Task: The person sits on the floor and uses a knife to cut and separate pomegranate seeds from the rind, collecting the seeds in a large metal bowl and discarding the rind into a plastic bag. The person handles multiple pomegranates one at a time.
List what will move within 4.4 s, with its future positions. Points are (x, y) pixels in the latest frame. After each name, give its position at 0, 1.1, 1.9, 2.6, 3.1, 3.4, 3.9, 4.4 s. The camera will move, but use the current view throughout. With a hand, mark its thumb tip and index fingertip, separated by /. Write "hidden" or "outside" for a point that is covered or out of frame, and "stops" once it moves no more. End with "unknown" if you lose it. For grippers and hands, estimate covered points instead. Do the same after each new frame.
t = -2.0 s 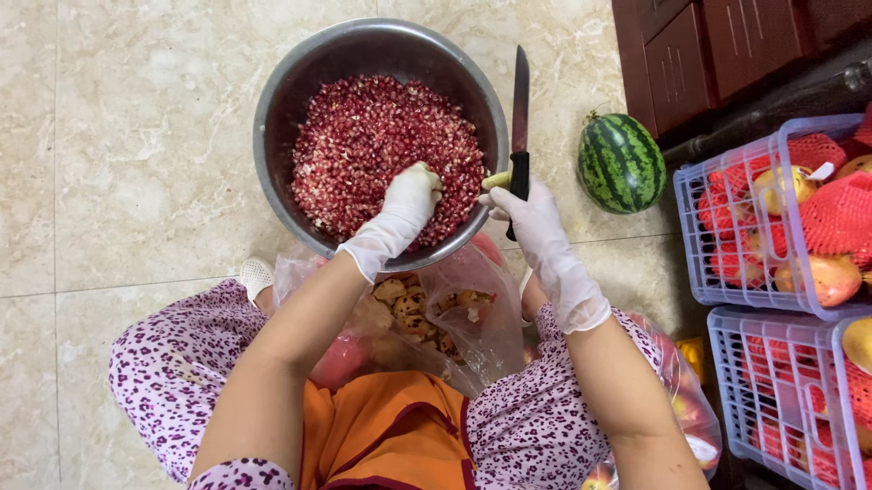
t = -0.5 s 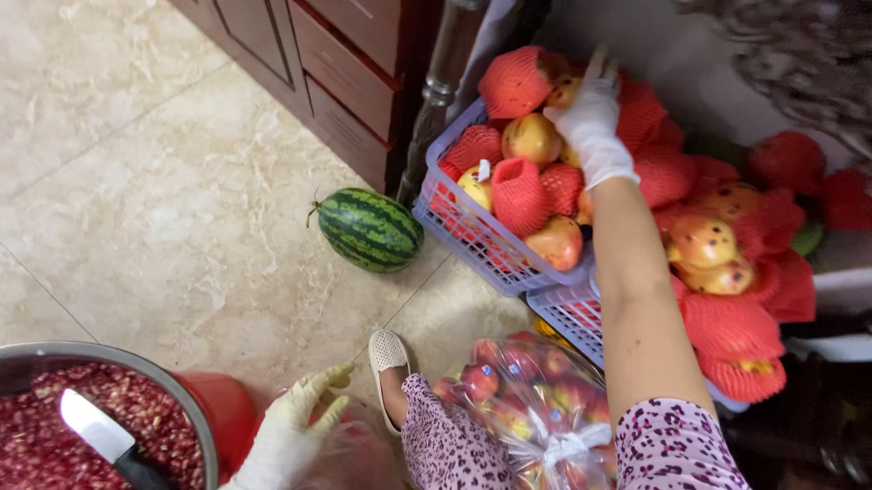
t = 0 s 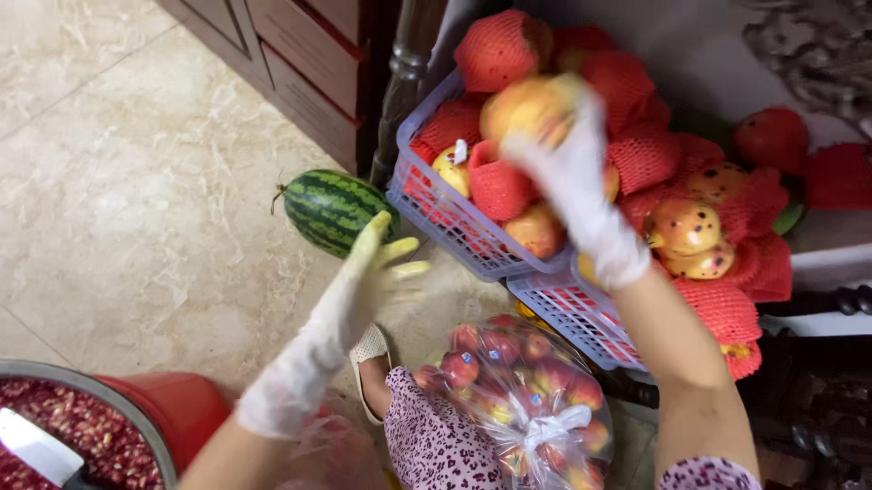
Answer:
black-handled knife: (57, 465) (57, 465) (57, 465) outside outside outside outside hidden
large yellow-pink pomegranate: (529, 116) (269, 388) (104, 489) outside outside outside outside outside
small spotted yellow pomegranate: hidden (541, 124) (173, 399) outside stops
left hand: (368, 236)/(386, 220) (211, 385)/(263, 361) outside/(92, 470) outside outside outside outside outside
right hand: (515, 149)/(557, 96) (522, 137)/(556, 89) (217, 384)/(172, 346) (142, 446)/(137, 426) outside outside outside outside

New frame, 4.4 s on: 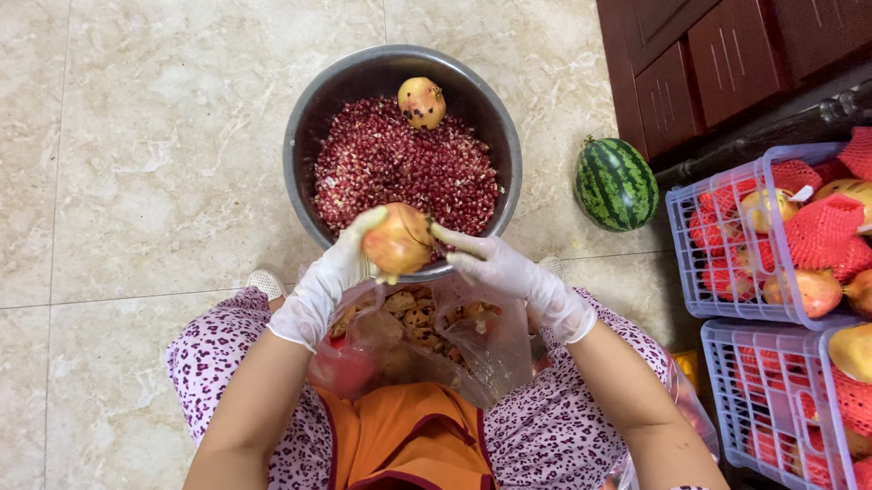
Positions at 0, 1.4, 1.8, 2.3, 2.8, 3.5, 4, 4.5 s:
black-handled knife: hidden hidden hidden (483, 269) (466, 267) (481, 265) (491, 269) (495, 287)
large yellow-pink pomegranate: (398, 238) (405, 229) (407, 208) (411, 226) (409, 218) (378, 178) stops
pomegranate rind cap: hidden hidden hidden hidden (432, 181) (434, 194) (435, 205) (430, 237)
left hand: (379, 211)/(410, 223) (374, 201)/(421, 218) (418, 226)/(391, 181) (391, 207)/(416, 215) (394, 202)/(400, 193) (420, 205)/(404, 175) (415, 202)/(419, 198) (441, 227)/(437, 215)
right hand: (450, 257)/(436, 224) (456, 254)/(443, 217) (446, 243)/(442, 206) (443, 245)/(436, 208) (451, 203)/(443, 226) (458, 207)/(466, 249) (471, 210)/(479, 255) (450, 242)/(458, 271)

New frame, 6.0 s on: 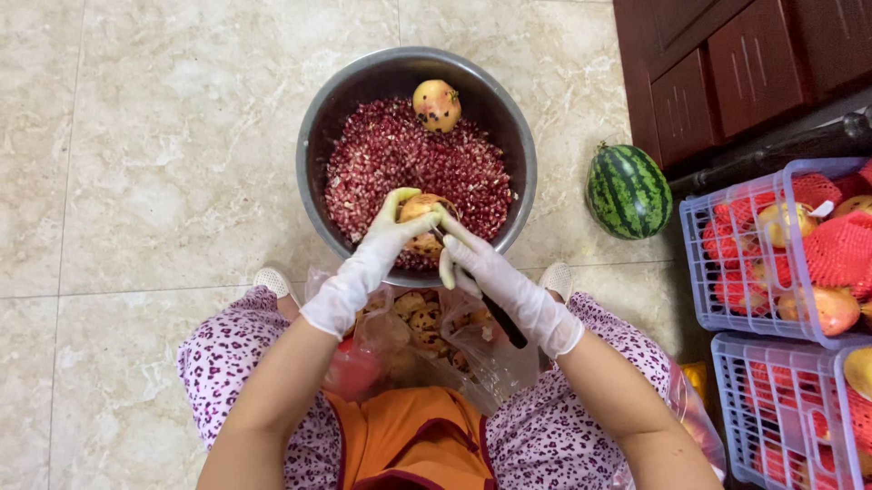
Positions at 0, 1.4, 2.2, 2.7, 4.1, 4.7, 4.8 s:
black-handled knife: (482, 295) (472, 261) (488, 297) (493, 284) (471, 287) (495, 292) (486, 280)
large yellow-pink pomegranate: (424, 223) (412, 216) (405, 194) (402, 190) (408, 191) (414, 203) (408, 197)
left hand: (435, 218)/(423, 191) (399, 188)/(415, 183) (415, 193)/(394, 158) (394, 181)/(390, 165) (408, 186)/(382, 169) (404, 186)/(403, 166) (390, 183)/(398, 171)

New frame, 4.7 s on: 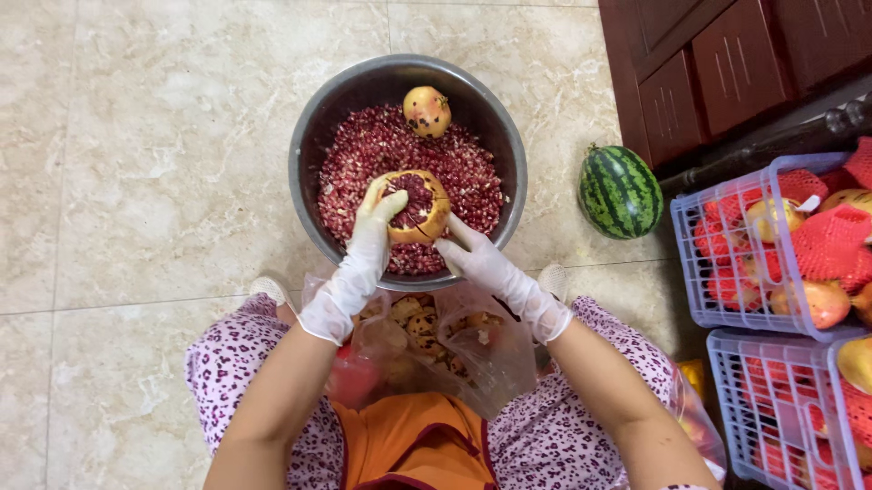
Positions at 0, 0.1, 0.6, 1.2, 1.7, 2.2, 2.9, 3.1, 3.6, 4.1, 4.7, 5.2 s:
black-handled knife: (493, 295) (485, 283) (470, 288) (470, 285) (463, 297) (479, 291) (502, 283) (505, 286) (480, 277) (457, 269) (466, 253) (493, 219)
large yellow-pink pomegranate: (413, 207) (407, 201) (408, 190) (408, 190) (410, 200) (404, 203) (408, 205) (411, 210) (405, 216) (420, 203) (417, 204) (397, 138)
left hand: (403, 191)/(402, 171) (389, 188)/(397, 176) (400, 194)/(379, 176) (402, 207)/(389, 157) (429, 207)/(387, 174) (384, 190)/(388, 179) (418, 205)/(400, 170) (423, 220)/(399, 173) (379, 190)/(415, 212) (427, 194)/(403, 176) (413, 178)/(407, 178) (408, 171)/(380, 122)
right hand: (436, 242)/(438, 202) (439, 245)/(440, 205) (439, 243)/(427, 215) (439, 236)/(433, 204) (425, 237)/(434, 197) (432, 244)/(445, 188) (449, 247)/(442, 204) (441, 249)/(443, 204) (452, 248)/(445, 200) (441, 183)/(430, 184) (434, 181)/(424, 170) (553, 135)/(501, 139)

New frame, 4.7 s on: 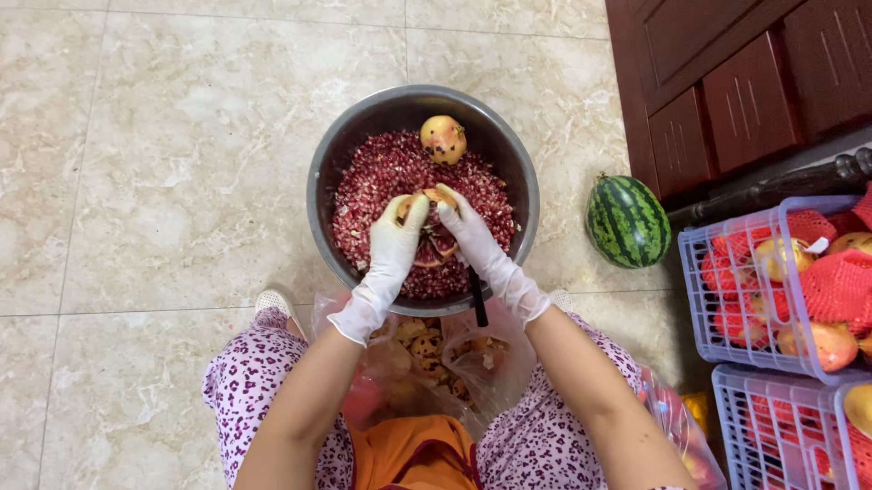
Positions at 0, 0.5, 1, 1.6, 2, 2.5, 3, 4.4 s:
black-handled knife: (474, 276) (501, 243) (469, 242) (444, 209) (435, 218) (416, 227) (424, 234) (466, 197)
large yellow-pink pomegranate: (426, 226) (408, 162) (410, 168) (411, 172) (408, 174) (407, 172) (405, 181) (402, 190)
left hand: (423, 201)/(417, 200) (419, 195)/(393, 147) (385, 174)/(393, 178) (394, 181)/(411, 171) (390, 184)/(408, 172) (387, 193)/(405, 186) (390, 196)/(406, 185) (385, 186)/(398, 179)
right hand: (443, 205)/(434, 193) (563, 163)/(511, 164) (470, 309)/(461, 241) (449, 244)/(441, 234) (449, 246)/(436, 249) (437, 262)/(429, 255) (445, 268)/(436, 257) (470, 251)/(456, 258)

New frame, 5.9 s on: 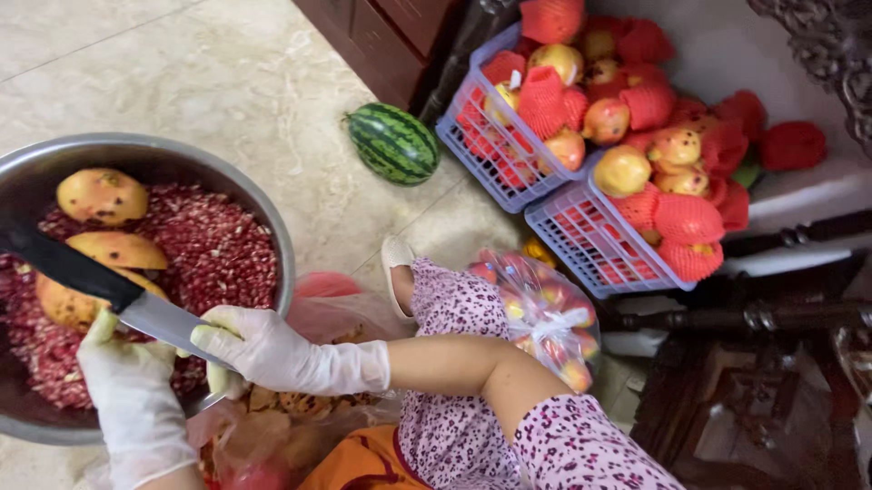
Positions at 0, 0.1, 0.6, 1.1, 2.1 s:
black-handled knife: (129, 299) (178, 320) (174, 294) (182, 280) (167, 333)
large yellow-pink pomegranate: (98, 278) (109, 277) (119, 266) (129, 279) (135, 280)
left hand: (106, 306)/(120, 292) (117, 305)/(119, 288) (60, 302)/(109, 272) (145, 278)/(154, 272) (109, 286)/(132, 261)
right hand: (206, 341)/(204, 360) (214, 338)/(214, 352) (223, 323)/(219, 333) (232, 314)/(222, 327) (208, 347)/(205, 361)

